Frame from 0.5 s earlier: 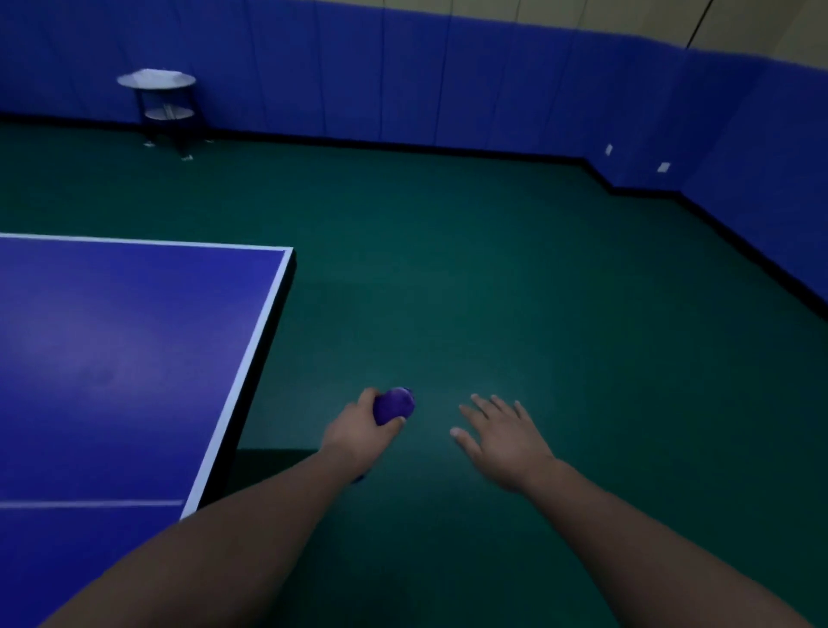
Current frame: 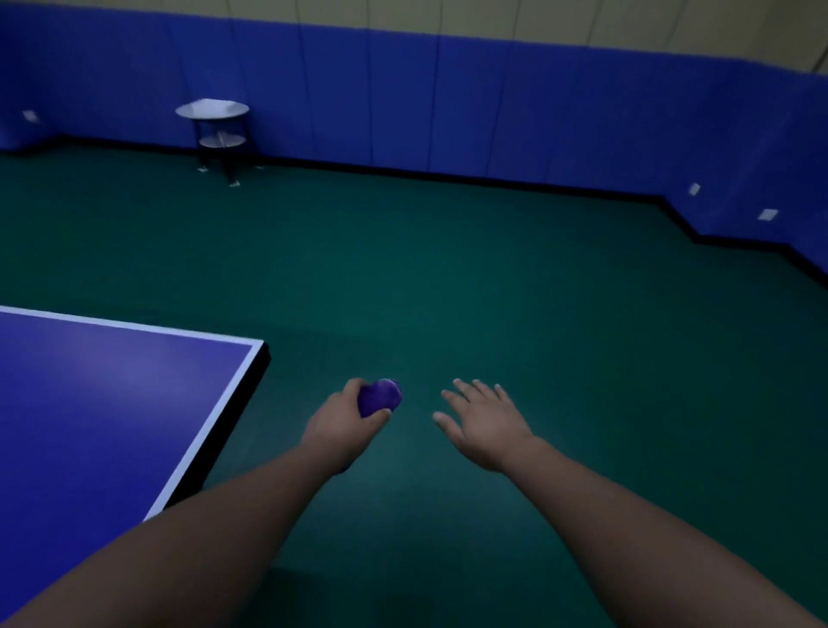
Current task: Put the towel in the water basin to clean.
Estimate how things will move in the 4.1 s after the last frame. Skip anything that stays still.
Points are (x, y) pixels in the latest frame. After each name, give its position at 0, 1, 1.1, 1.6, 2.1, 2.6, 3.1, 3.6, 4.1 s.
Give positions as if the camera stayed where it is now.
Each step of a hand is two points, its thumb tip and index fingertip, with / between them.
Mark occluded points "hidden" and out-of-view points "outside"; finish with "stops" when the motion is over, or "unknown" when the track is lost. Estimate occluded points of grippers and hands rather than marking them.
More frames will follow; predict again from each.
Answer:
purple towel: (375, 400) (316, 186) (311, 179) (267, 148) (233, 122) (223, 103) (211, 89) (204, 80) (201, 77)
left hand: (388, 407)/(368, 388) (323, 185)/(310, 185) (317, 176)/(305, 177) (273, 146)/(262, 148) (238, 120)/(229, 122) (227, 101)/(219, 104) (208, 84)/(208, 86) (199, 78)/(196, 76) (196, 75)/(193, 74)
right hand: (437, 410)/(445, 385) (347, 181)/(349, 180) (339, 172)/(341, 172) (293, 144)/(292, 146) (253, 118)/(255, 120) (243, 101)/(244, 103) (214, 88)/(218, 94) (205, 77)/(210, 76) (204, 76)/(211, 76)

